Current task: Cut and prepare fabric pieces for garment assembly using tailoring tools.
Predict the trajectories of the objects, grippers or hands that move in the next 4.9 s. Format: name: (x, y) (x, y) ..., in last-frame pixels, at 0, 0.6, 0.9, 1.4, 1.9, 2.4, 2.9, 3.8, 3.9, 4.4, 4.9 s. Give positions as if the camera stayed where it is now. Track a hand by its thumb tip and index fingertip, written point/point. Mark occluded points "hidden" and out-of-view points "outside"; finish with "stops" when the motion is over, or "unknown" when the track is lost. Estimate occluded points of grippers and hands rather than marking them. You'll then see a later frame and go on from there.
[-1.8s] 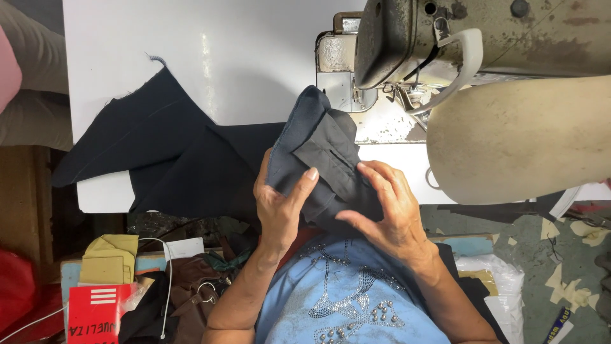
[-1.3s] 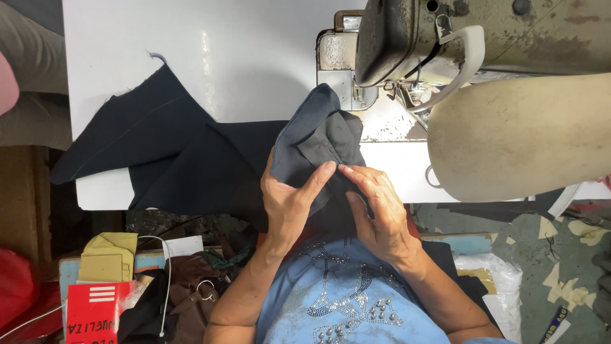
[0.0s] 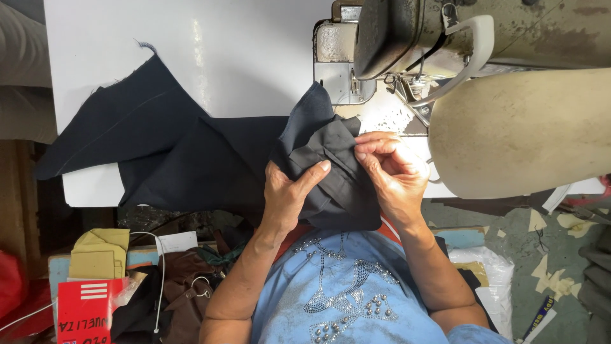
dark navy trouser fabric panel: (239, 161) (228, 163) (225, 164) (228, 162) (223, 164) (221, 165) (222, 163) (229, 167) (233, 162) (191, 154) (200, 140)
left hand: (336, 167)/(321, 145) (322, 161)/(311, 149) (321, 160)/(308, 151) (333, 168)/(323, 162) (325, 161)/(313, 150) (320, 152)/(310, 149) (319, 151)/(311, 150) (212, 144)/(213, 135) (199, 118)/(217, 101) (211, 157)/(169, 142) (220, 158)/(201, 162)
right hand: (357, 152)/(359, 149) (329, 172)/(330, 150) (346, 161)/(338, 153) (339, 163)/(330, 147) (338, 161)/(330, 159) (332, 159)/(331, 151) (348, 160)/(329, 152) (325, 134)/(339, 125) (336, 140)/(351, 132) (309, 152)/(315, 126) (293, 148)/(303, 134)

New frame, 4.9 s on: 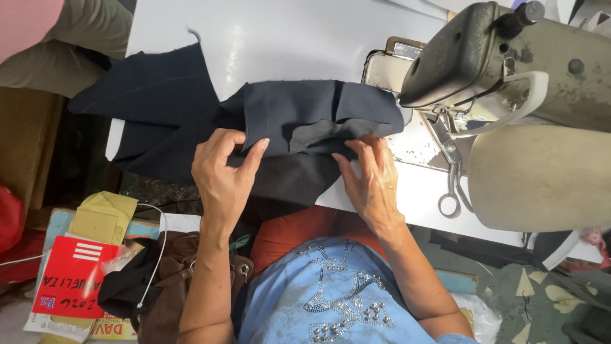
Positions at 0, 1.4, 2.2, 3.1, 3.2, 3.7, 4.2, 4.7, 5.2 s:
dark navy trouser fabric panel: (260, 124) (245, 139) (243, 139) (243, 138) (245, 139) (253, 133) (250, 134) (243, 127) (228, 129)
left hand: (271, 145)/(253, 144) (321, 135)/(307, 123) (324, 145)/(306, 118) (334, 149)/(315, 127) (335, 143)/(321, 130) (288, 137)/(219, 102) (303, 157)/(302, 151) (292, 152)/(290, 151) (288, 145)/(289, 133)
right hand: (335, 152)/(348, 141) (339, 145)/(333, 123) (327, 152)/(337, 143) (329, 154)/(349, 150) (327, 155)/(346, 153) (348, 199)/(346, 201) (364, 154)/(363, 141) (373, 157)/(376, 154) (384, 151)/(386, 141)

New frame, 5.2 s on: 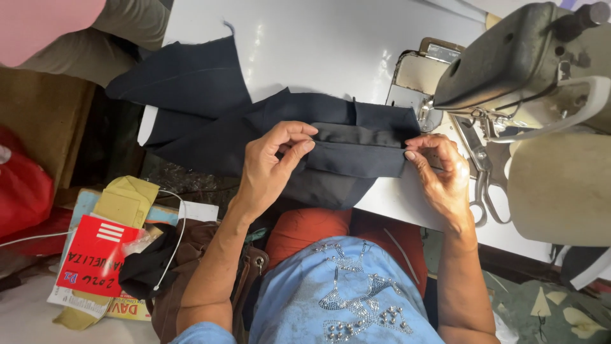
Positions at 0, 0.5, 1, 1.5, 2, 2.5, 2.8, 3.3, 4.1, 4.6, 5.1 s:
dark navy trouser fabric panel: (253, 122) (283, 118) (285, 131) (279, 137) (274, 142) (270, 145) (269, 145) (266, 144) (263, 143) (263, 141) (250, 144)
left hand: (311, 141)/(313, 130) (344, 158)/(342, 144) (377, 161)/(374, 157) (362, 165)/(362, 163) (383, 183)/(385, 178) (373, 168)/(377, 168) (359, 165)/(365, 166) (373, 174)/(372, 167) (365, 172)/(366, 170) (361, 174)/(358, 176) (331, 155)/(332, 159)
right hand: (405, 153)/(408, 144) (429, 156)/(436, 148) (402, 165)/(414, 147) (391, 172)/(396, 170) (384, 174)/(388, 172) (376, 177)/(379, 174) (376, 175)/(378, 172) (370, 175)/(372, 172) (365, 179)/(368, 175) (358, 183)/(363, 176) (342, 172)/(346, 172)

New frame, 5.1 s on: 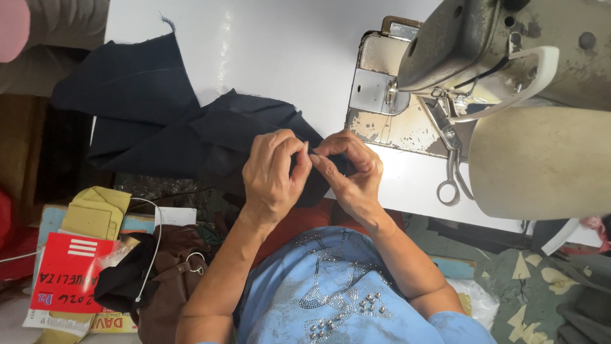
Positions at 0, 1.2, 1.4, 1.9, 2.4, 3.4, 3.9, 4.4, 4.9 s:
dark navy trouser fabric panel: (210, 136) (229, 134) (230, 132) (236, 132) stops
left hand: (299, 141)/(299, 145) (351, 154)/(351, 166) (352, 162)/(352, 171) (356, 158)/(359, 166) (354, 157)/(360, 164) (351, 161)/(350, 170) (339, 154)/(344, 156) (349, 163)/(349, 163) (347, 161)/(343, 166)
right hand: (312, 157)/(316, 157) (359, 160)/(365, 164) (362, 160)/(364, 170) (361, 159)/(367, 171) (362, 155)/(367, 167) (358, 156)/(362, 166) (358, 157)/(362, 168) stops

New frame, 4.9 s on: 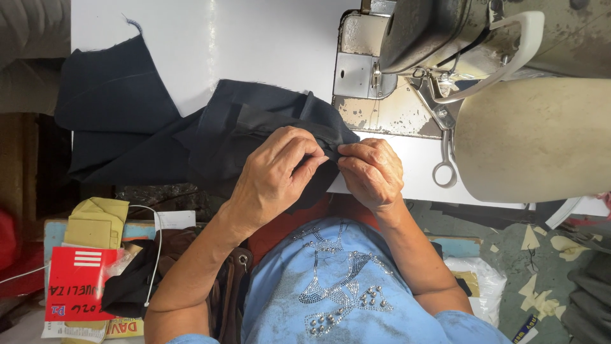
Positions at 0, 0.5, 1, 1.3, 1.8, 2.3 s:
left hand: (324, 152)/(320, 158) (299, 142)/(299, 142) (310, 149)/(314, 149) (313, 152)/(318, 157) (314, 153)/(316, 164) (319, 163)/(326, 165)
right hand: (335, 149)/(339, 160) (337, 149)/(339, 162) (335, 154)/(337, 165) (334, 155)/(338, 165) (331, 152)/(335, 163) (332, 141)/(333, 135)

